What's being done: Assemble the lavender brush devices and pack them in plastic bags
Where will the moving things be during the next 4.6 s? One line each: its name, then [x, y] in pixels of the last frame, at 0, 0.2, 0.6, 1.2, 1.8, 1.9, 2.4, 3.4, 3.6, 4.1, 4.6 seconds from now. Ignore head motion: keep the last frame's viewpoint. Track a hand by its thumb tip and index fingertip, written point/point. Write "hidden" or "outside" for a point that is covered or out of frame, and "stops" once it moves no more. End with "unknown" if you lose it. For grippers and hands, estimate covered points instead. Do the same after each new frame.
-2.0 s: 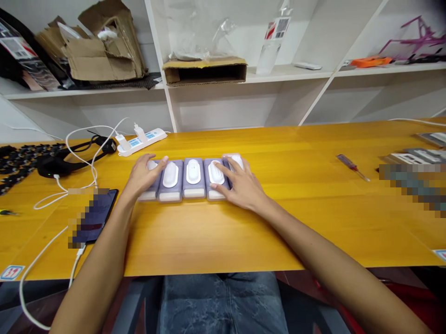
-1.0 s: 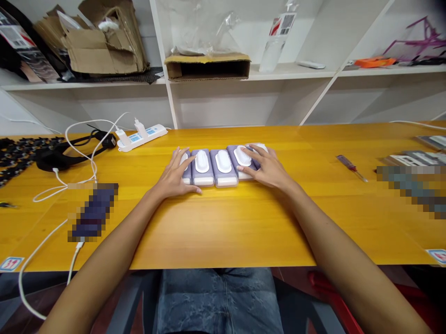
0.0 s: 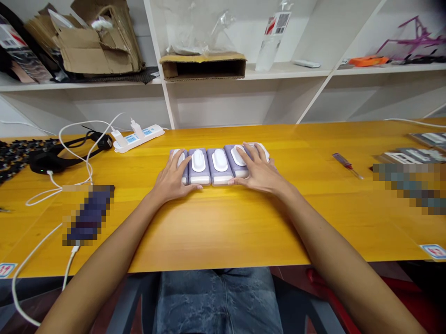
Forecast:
left hand: [202, 189]/[193, 156] [202, 187]/[192, 155] [201, 185]/[191, 155] [200, 181]/[194, 159] [194, 170]/[191, 159] [194, 169]/[192, 165] [211, 194]/[200, 201] [210, 197]/[201, 203] stops
right hand: [228, 179]/[235, 147] [227, 177]/[234, 149] [226, 176]/[233, 149] [227, 172]/[233, 150] [230, 167]/[235, 147] [229, 165]/[235, 150] [215, 194]/[222, 200] [218, 145]/[225, 159] [217, 81]/[221, 71] [182, 44]/[207, 29] [210, 34]/[214, 28]

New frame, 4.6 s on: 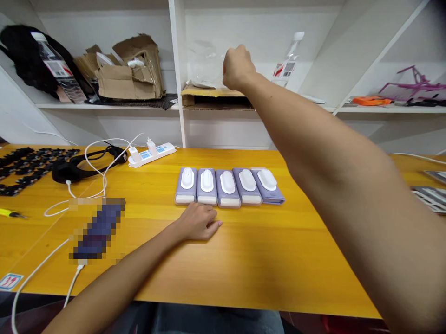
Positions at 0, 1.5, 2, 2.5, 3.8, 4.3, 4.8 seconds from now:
clear plastic bag: [217, 67] [223, 230] [223, 232] [223, 232] [227, 231] [220, 233] [220, 233]
clear plastic bag: hidden [204, 76] [206, 81] [211, 225] [213, 227] [205, 222] [210, 229]
clear plastic bag: hidden hidden hidden hidden [238, 79] [230, 122] [218, 183]
left hand: [219, 222]/[207, 226] [233, 231]/[229, 221] [232, 226]/[230, 218] [225, 215]/[222, 188] [230, 227]/[224, 201] [222, 223]/[222, 195] [216, 205]/[219, 218]
right hand: [227, 74]/[232, 69] [189, 75]/[216, 63] [216, 92]/[218, 82] [228, 152]/[227, 132] [249, 69]/[244, 79] unknown

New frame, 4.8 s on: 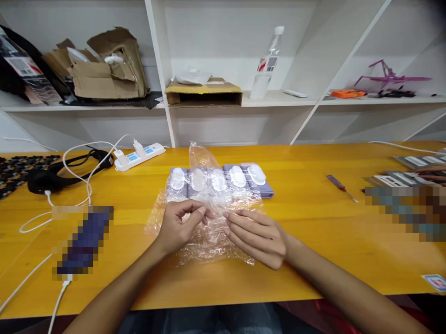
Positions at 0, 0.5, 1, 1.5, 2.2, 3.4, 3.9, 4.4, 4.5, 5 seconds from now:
clear plastic bag: [208, 184] [207, 184] [206, 170] [187, 181] [187, 191] [186, 191] [184, 204] [187, 213] [188, 214] [203, 206]
left hand: [205, 206]/[210, 219] [205, 219]/[212, 222] [197, 220]/[202, 226] [210, 234]/[220, 221] [202, 205]/[215, 187] [200, 209]/[221, 200] [214, 222]/[236, 216] [226, 232]/[247, 228] [229, 237]/[248, 230] [216, 225]/[228, 198]
right hand: [237, 237]/[228, 242] [230, 229]/[216, 219] [214, 211]/[208, 199] [222, 216]/[216, 190] [230, 208]/[229, 210] [230, 221]/[209, 214] [223, 228]/[210, 233] [214, 242]/[197, 226] [211, 245]/[192, 218] [213, 235]/[206, 195]

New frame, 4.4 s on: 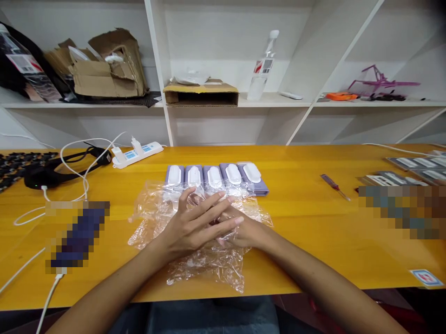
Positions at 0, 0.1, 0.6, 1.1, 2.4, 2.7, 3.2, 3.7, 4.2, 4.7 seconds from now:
lavender brush device: [253, 177] [253, 177] [253, 177] [253, 177] [252, 173] [263, 166] [274, 187] [245, 196] [233, 200] [226, 209]
clear plastic bag: [183, 208] [183, 209] [197, 201] [196, 194] [192, 183] [191, 183] [182, 179] [176, 178] [178, 180] [182, 182]
left hand: [220, 227]/[239, 221] [223, 231]/[240, 223] [210, 220]/[222, 193] [166, 185]/[186, 160] [170, 188]/[189, 162] [169, 189]/[187, 161] [165, 187]/[181, 158] [168, 185]/[187, 163] [204, 210]/[210, 182] [201, 202]/[216, 187]
right hand: [209, 237]/[192, 222] [206, 240]/[187, 213] [207, 230]/[200, 190] [216, 227]/[206, 188] [248, 186]/[256, 173] [256, 172]/[270, 163] [302, 192]/[255, 171] [256, 183]/[229, 194] [244, 188]/[220, 202] [236, 201]/[213, 192]

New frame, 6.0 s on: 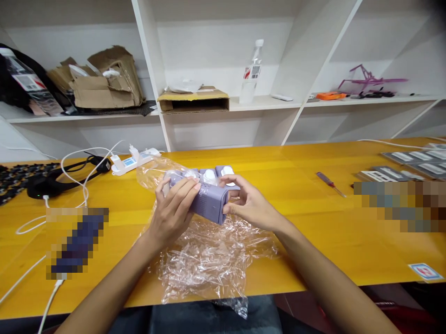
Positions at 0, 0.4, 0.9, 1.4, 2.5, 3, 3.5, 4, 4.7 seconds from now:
lavender brush device: [200, 198] [200, 199] [191, 191] [173, 187] [189, 193] [195, 197] [201, 192] [193, 197] [197, 201]
clear plastic bag: [178, 186] [188, 190] [195, 188] [173, 162] [189, 165] [193, 177] [199, 173] [192, 184] [196, 193]
left hand: [193, 202]/[203, 185] [199, 208]/[209, 189] [199, 200]/[188, 173] [186, 167]/[139, 118] [178, 156]/[179, 165] [183, 166]/[180, 159] [183, 166]/[178, 158] [184, 164]/[179, 164] [180, 172]/[179, 173]
right hand: [218, 210]/[220, 184] [213, 205]/[210, 186] [220, 167]/[218, 179] [170, 106]/[179, 119] [198, 184]/[201, 155] [196, 190]/[197, 178] [202, 183]/[204, 168] [205, 177]/[205, 175] [211, 173]/[204, 172]

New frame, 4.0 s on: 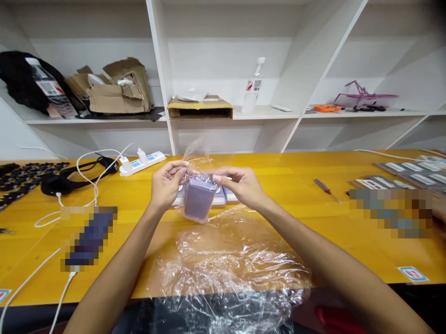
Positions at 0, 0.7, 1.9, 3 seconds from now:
lavender brush device: [199, 198] [203, 201] [198, 203] [142, 182]
clear plastic bag: [245, 249] [245, 249] [245, 249] [241, 234]
clear plastic bag: [199, 186] [202, 194] [198, 199] [144, 182]
left hand: [192, 167]/[187, 166] [188, 174]/[186, 175] [195, 201]/[203, 181] [135, 190]/[139, 184]
right hand: [212, 179]/[210, 178] [216, 176]/[210, 175] [206, 194]/[203, 185] [220, 313]/[207, 261]

